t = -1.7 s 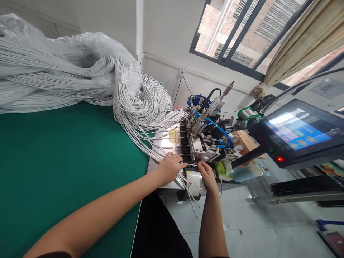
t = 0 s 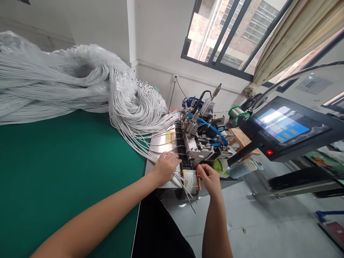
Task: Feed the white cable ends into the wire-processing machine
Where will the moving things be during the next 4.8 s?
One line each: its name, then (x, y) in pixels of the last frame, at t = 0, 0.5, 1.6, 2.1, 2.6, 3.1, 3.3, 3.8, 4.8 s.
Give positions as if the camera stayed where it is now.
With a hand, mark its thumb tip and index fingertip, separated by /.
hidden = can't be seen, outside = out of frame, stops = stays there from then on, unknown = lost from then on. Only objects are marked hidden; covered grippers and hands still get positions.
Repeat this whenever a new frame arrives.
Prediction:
white cable: hidden (182, 176) (190, 165) (188, 163) (190, 161) (189, 163) (184, 157) (184, 157) hidden
left hand: (170, 168)/(180, 162) (171, 169)/(180, 163) (174, 168)/(181, 167) (173, 167)/(183, 165) (171, 167)/(182, 163) (171, 168)/(181, 164) (171, 168)/(181, 163) (176, 164)/(183, 158) (178, 165)/(180, 170)
right hand: (198, 167)/(198, 172) (188, 179)/(188, 182) unknown

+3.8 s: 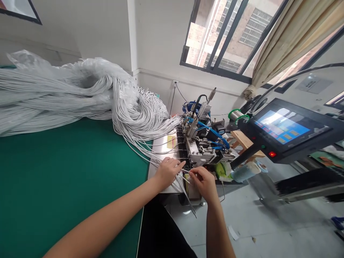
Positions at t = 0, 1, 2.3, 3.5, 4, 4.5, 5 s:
white cable: (185, 171) (192, 172) (190, 168) (182, 157) hidden hidden hidden
white cable: hidden hidden hidden (181, 171) (191, 169) stops
left hand: (178, 169)/(185, 163) (180, 170)/(182, 174) (176, 168)/(185, 168) (174, 169)/(186, 160) (178, 168)/(185, 170) (174, 170)/(187, 168) (174, 170)/(187, 168)
right hand: (191, 172)/(190, 175) (201, 169)/(198, 170) (196, 167)/(198, 172) (183, 170)/(182, 172) (200, 165)/(198, 168) (198, 167)/(199, 172) (196, 168)/(198, 173)

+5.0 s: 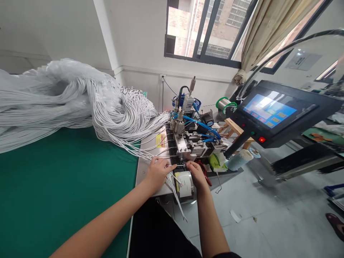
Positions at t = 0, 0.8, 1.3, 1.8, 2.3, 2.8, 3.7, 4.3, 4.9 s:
white cable: (181, 166) (173, 157) hidden hidden hidden hidden hidden hidden hidden
white cable: hidden (174, 177) (179, 166) (180, 166) (179, 166) (177, 167) (170, 159) hidden hidden
white cable: hidden hidden hidden hidden hidden hidden (188, 187) (182, 176) (181, 172)
white cable: hidden hidden hidden hidden hidden hidden (174, 195) (171, 203) (173, 198)
left hand: (163, 170)/(176, 166) (167, 169)/(173, 165) (166, 167)/(174, 165) (165, 169)/(176, 166) (164, 170)/(175, 166) (162, 171)/(173, 167) (169, 174)/(178, 171) (176, 182)/(178, 178) (166, 174)/(175, 171)
right hand: (186, 165)/(189, 169) (179, 185)/(181, 187) (187, 165)/(186, 167) (187, 163)/(188, 166) (186, 163)/(189, 169) (195, 171)/(194, 178) (206, 194)/(205, 195) (198, 170)/(195, 168) (194, 166)/(192, 168)

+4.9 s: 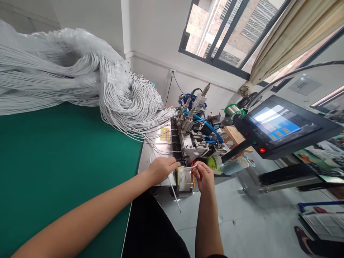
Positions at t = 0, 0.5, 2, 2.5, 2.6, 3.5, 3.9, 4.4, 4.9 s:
white cable: (187, 167) (182, 162) (177, 152) (177, 152) (177, 152) hidden hidden hidden hidden
white cable: (173, 190) (172, 189) (173, 187) (187, 170) (189, 169) (182, 161) (182, 161) (181, 162) (175, 159)
left hand: (169, 167)/(178, 165) (168, 164)/(176, 161) (169, 162)/(175, 160) (176, 167)/(183, 166) (176, 169)/(183, 168) (170, 164)/(178, 161) (170, 163)/(178, 161) (169, 163)/(176, 161) (168, 162)/(173, 159)
right hand: (198, 163)/(195, 166) (190, 161)/(190, 166) (180, 210)/(182, 216) (201, 174)/(199, 173) (200, 171)/(199, 170) (189, 160)/(191, 166) (189, 163)/(191, 167) (190, 162)/(191, 169) (196, 164)/(195, 171)

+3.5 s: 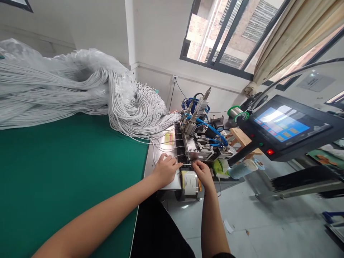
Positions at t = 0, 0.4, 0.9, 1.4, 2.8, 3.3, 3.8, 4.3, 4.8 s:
white cable: (187, 164) (186, 164) (186, 165) (179, 162) (177, 155) (178, 155) (175, 157) stops
left hand: (174, 167)/(182, 164) (175, 167)/(182, 164) (173, 167)/(180, 165) (172, 166)/(177, 163) (174, 165)/(179, 157) (174, 166)/(179, 159) (175, 165)/(179, 159) (175, 165)/(180, 157) (175, 166)/(180, 156)
right hand: (193, 163)/(195, 169) (193, 166)/(195, 170) (195, 165)/(196, 172) (200, 167)/(200, 174) (179, 174)/(178, 177) (181, 174)/(179, 177) (182, 175)/(180, 178) (183, 177)/(183, 181) (185, 181)/(185, 184)

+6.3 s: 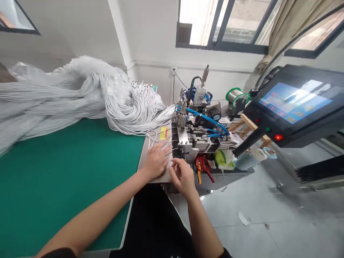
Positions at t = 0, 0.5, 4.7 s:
left hand: (166, 157)/(171, 147) (111, 194)/(118, 180) unknown
right hand: (171, 168)/(170, 162) (166, 173)/(162, 168) unknown

